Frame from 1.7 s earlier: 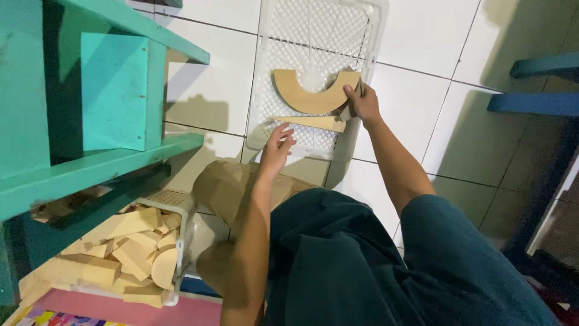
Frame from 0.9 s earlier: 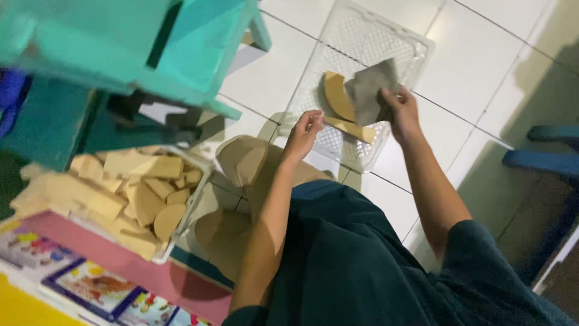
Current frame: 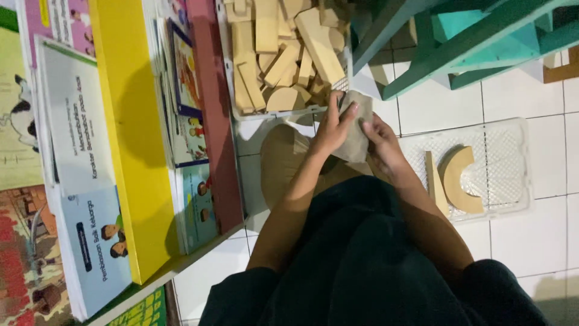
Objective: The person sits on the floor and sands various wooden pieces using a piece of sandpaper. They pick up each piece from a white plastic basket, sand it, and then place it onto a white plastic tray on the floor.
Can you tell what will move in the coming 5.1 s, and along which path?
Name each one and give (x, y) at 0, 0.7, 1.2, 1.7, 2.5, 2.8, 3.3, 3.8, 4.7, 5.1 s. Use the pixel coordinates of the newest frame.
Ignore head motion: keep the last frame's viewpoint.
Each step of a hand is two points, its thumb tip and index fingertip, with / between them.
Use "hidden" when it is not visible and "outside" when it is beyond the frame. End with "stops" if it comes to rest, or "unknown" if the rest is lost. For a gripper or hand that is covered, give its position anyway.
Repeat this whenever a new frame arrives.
gray sandpaper sheet: (355, 127) (363, 107) (370, 93) (315, 74) (310, 63) (338, 56) (325, 64) (324, 66) (294, 104) (332, 83)
wooden semicircle block: (282, 99) (290, 92) (296, 92) (303, 94) (317, 100) (317, 81) (330, 88) (311, 98) stops
left hand: (354, 110)/(345, 101) (301, 97)/(291, 90) (299, 100)/(295, 86) (298, 90)/(309, 76) (314, 86)/(312, 69) (333, 87)/(308, 62) (343, 113)/(309, 75) (329, 110)/(298, 91) (274, 96)/(270, 77) (288, 86)/(293, 80)
right hand: (365, 122)/(360, 125) (376, 107)/(373, 107) (382, 92)/(378, 93) (323, 99)/(314, 75) (325, 78)/(316, 51) (336, 79)/(325, 78) (345, 72)/(342, 78) (339, 86)/(329, 77) (319, 129)/(303, 109) (334, 104)/(321, 104)

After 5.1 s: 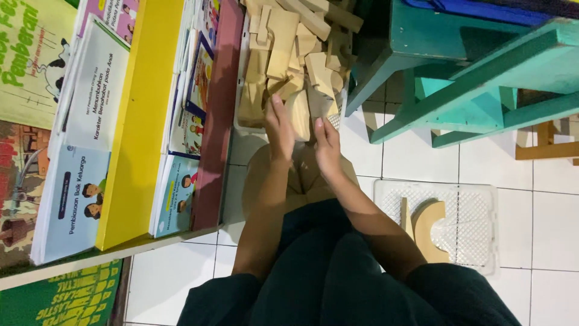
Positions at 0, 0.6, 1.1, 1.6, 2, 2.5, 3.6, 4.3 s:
gray sandpaper sheet: (320, 106) (298, 94) (331, 100) (323, 126) (327, 109) (326, 125) (443, 210) (384, 256)
wooden semicircle block: (298, 114) (292, 107) (306, 121) (308, 109) (315, 129) (308, 132) (426, 196) (384, 240)
left hand: (281, 97)/(287, 96) (281, 85)/(277, 79) (312, 114)/(305, 95) (296, 102)/(282, 96) (316, 125)/(310, 114) (316, 119)/(300, 100) (426, 183)/(422, 176) (385, 226)/(377, 218)
right hand: (319, 124)/(309, 122) (313, 122)/(304, 121) (333, 111)/(323, 112) (327, 119)/(324, 125) (328, 122)/(318, 128) (328, 120)/(321, 124) (442, 198)/(445, 189) (394, 248)/(389, 250)

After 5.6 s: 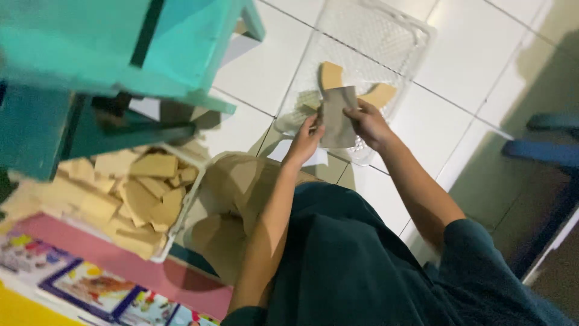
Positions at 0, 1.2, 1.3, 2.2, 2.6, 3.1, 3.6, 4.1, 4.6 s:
gray sandpaper sheet: (338, 117) (175, 191) (166, 194) (166, 145) (57, 226) (28, 229) (80, 238) (90, 184) (102, 186)
wide rectangular wooden block: (140, 201) (140, 201) (140, 201) (23, 232) outside outside outside (58, 313) (72, 287)
left hand: (325, 125)/(315, 116) (160, 190)/(169, 176) (149, 196)/(154, 183) (101, 181)/(96, 184) (52, 248)/(64, 208) (79, 253)/(78, 218) (69, 258)/(62, 231) (103, 236)/(97, 212) (122, 215)/(103, 205)
right hand: (343, 109)/(342, 102) (160, 198)/(163, 185) (158, 201)/(159, 187) (168, 147)/(167, 136) (94, 230)/(60, 228) (65, 233)/(31, 224) (120, 239)/(93, 237) (109, 189)/(107, 185) (121, 207)/(121, 191)

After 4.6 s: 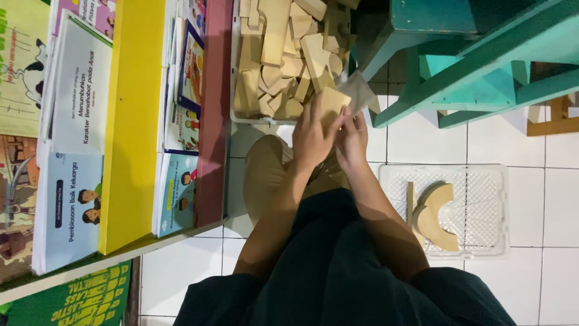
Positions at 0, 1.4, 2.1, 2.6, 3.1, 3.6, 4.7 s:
gray sandpaper sheet: (360, 92) (302, 81) (323, 87) (309, 79) (298, 81) (308, 101) (421, 169)
wide rectangular wooden block: (331, 109) (289, 105) (291, 92) (292, 93) (300, 108) (277, 96) (411, 158)
left hand: (338, 112)/(321, 92) (289, 102)/(281, 90) (276, 80)/(270, 77) (287, 90)/(297, 91) (315, 114)/(301, 93) (280, 87)/(257, 90) (411, 151)/(400, 138)
right hand: (347, 110)/(349, 104) (299, 129)/(307, 97) (313, 128)/(319, 108) (298, 119)/(301, 92) (316, 99)/(309, 86) (314, 130)/(305, 125) (412, 177)/(412, 172)

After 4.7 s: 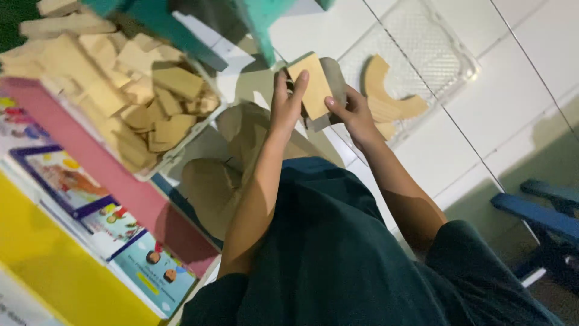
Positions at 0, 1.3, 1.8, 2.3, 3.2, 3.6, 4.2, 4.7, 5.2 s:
gray sandpaper sheet: (331, 86) (374, 135) (389, 137) (422, 103) (407, 83) (402, 84) (392, 90) (402, 73) (358, 41)
wooden semicircle block: (382, 110) (382, 110) (382, 110) (382, 110) (389, 83) (387, 87) (384, 87) (394, 78) (394, 78)
wide rectangular wooden block: (310, 86) (361, 104) (367, 91) (363, 88) (358, 98) (361, 98) (362, 92) (348, 84) (348, 84)
left hand: (308, 77)/(296, 67) (346, 117)/(334, 111) (351, 111)/(339, 100) (346, 115)/(344, 105) (340, 120)/(339, 117) (343, 123)/(346, 115) (346, 123)/(350, 110) (344, 118)/(349, 110) (348, 39)/(338, 44)
right hand: (326, 102)/(328, 93) (374, 129)/(376, 132) (397, 139)/(399, 135) (423, 104)/(427, 100) (390, 101)/(397, 85) (388, 103)/(394, 87) (390, 102)/(390, 90) (399, 79)/(398, 76) (367, 53)/(370, 41)

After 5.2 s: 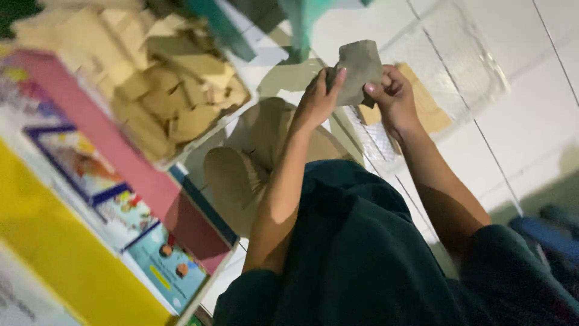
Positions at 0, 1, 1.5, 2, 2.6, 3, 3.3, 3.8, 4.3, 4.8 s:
gray sandpaper sheet: (357, 72) (221, 126) (198, 124) (5, 182) (21, 153) (32, 133) (54, 135) (53, 124) (40, 151) (65, 149)
narrow rectangular wooden block: (143, 129) (143, 129) (109, 142) (54, 165) (39, 153) (52, 145) (33, 161) (62, 130) (82, 140) (87, 138)
left hand: (344, 72)/(336, 70) (147, 134)/(116, 148) (105, 160)/(88, 168) (39, 182)/(0, 185) (29, 170)/outside (30, 171)/(5, 173) outside (61, 170)/(43, 160) (34, 172)/(24, 157) (44, 168)/(23, 162)
right hand: (366, 88)/(371, 75) (225, 124)/(225, 122) (206, 126)/(204, 120) (36, 186)/(17, 175) (32, 141)/(31, 139) (43, 141)/(37, 131) (78, 144)/(62, 133) (49, 134)/(56, 135) (60, 168)/(75, 161) (62, 157)/(82, 149)

